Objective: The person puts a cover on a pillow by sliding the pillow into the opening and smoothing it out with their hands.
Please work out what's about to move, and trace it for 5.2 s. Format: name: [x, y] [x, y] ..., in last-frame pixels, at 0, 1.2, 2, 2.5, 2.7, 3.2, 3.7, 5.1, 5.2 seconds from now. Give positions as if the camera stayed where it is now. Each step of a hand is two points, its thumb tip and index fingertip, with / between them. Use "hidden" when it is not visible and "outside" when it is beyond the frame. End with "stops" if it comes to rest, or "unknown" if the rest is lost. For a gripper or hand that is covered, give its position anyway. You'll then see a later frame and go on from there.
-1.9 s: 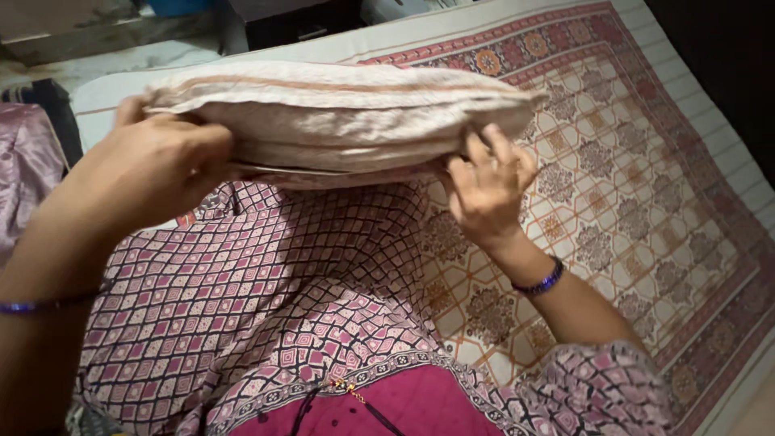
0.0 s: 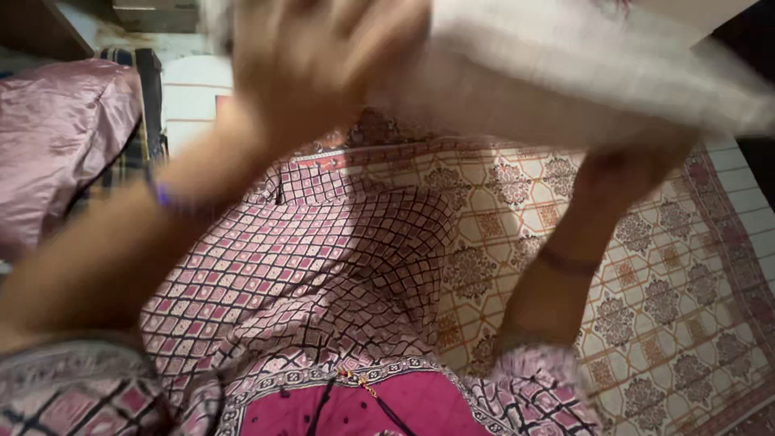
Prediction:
pillow in patterned cover: [509, 67] [415, 170] [425, 100] [427, 97] [433, 83] [433, 83] [433, 83] [424, 132] [434, 123]
right hand: [658, 102]/[648, 79] [485, 227]/[490, 210] [537, 167]/[527, 181] [543, 167]/[543, 176] [464, 120]/[474, 112] [512, 134]/[531, 130] [420, 102]/[421, 87] [534, 125]/[534, 149] [542, 129]/[533, 147]

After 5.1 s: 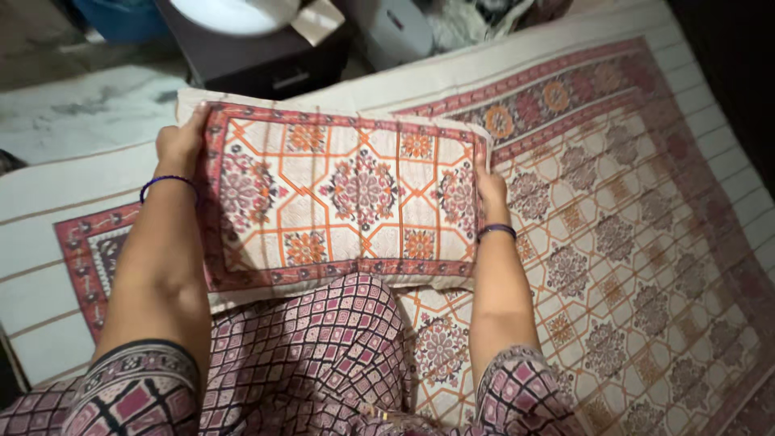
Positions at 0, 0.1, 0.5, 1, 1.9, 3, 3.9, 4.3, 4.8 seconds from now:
pillow in patterned cover: [345, 196] [353, 192] [382, 156] [347, 191] [347, 191] [347, 191] [347, 191] [349, 226] [355, 229]
left hand: [200, 111]/[197, 127] [206, 94]/[210, 106] [121, 220]/[132, 191] [292, 195]/[270, 171] [319, 149]/[317, 122] [251, 129]/[234, 105] [497, 305]/[504, 268] [521, 266]/[505, 253] [516, 263]/[513, 254]
right hand: [482, 152]/[486, 171] [491, 161]/[484, 175] [598, 210]/[597, 205] [440, 177]/[451, 161] [329, 147]/[330, 113] [475, 195]/[490, 179] [505, 247]/[505, 246] [526, 247]/[523, 244] [511, 242]/[506, 238]

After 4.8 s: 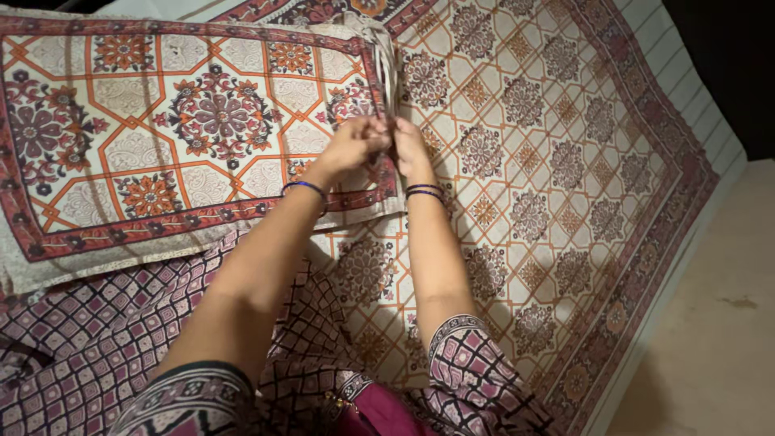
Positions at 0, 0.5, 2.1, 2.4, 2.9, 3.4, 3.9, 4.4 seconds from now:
pillow in patterned cover: [200, 136] [201, 130] [133, 106] [216, 110] [200, 96] stops
left hand: [386, 141]/[383, 133] [395, 197]/[401, 179] outside outside [166, 65]/[162, 27] outside [93, 101]/[57, 60] [117, 4]/outside
right hand: [392, 123]/[386, 120] [383, 82]/[375, 84] [384, 140]/[400, 134] [499, 37]/[492, 36] [184, 61]/[182, 33] [368, 28]/[415, 19] [171, 139]/[187, 113] [197, 40]/outside

